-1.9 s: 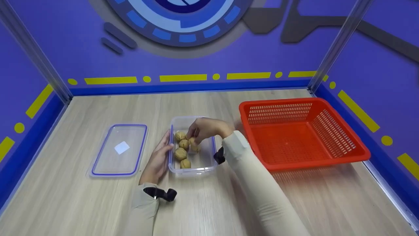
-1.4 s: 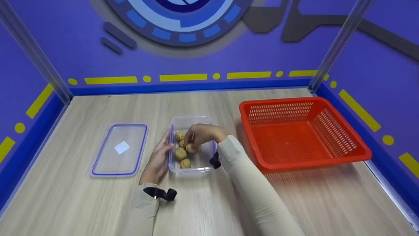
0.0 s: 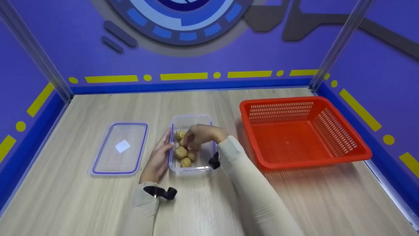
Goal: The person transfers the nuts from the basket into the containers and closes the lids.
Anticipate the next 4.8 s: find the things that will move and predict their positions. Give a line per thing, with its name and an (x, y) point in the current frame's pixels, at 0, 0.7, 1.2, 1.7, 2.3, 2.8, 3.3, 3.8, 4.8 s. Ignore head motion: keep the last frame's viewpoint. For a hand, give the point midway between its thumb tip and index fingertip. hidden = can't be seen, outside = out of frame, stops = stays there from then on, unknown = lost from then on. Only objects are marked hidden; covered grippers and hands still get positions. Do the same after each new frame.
clear plastic lid with blue rim: (120, 149) (120, 149) (120, 149) (120, 149) (120, 149) (123, 149) (122, 147) (126, 140) (154, 134)
left hand: (174, 139) (141, 132) (103, 130) (86, 139) (94, 147) (98, 147) (98, 147) (101, 140) (133, 138)
right hand: (191, 149) (182, 117) (172, 121) (155, 141) (147, 153) (145, 150) (145, 155) (147, 150) (177, 139)

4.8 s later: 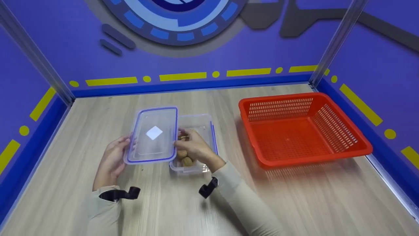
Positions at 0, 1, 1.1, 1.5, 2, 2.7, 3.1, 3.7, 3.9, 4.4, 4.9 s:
clear plastic lid with blue rim: (153, 135) (188, 131) (190, 131) (193, 133) (192, 130) (188, 115) (189, 115) (192, 124) (191, 129) (192, 133) (192, 136)
left hand: (134, 140) (169, 134) (170, 134) (173, 136) (172, 133) (168, 126) (168, 126) (167, 128) (167, 129) (170, 130) (172, 133)
right hand: (177, 139) (212, 128) (213, 128) (216, 131) (216, 130) (218, 119) (219, 121) (218, 126) stops

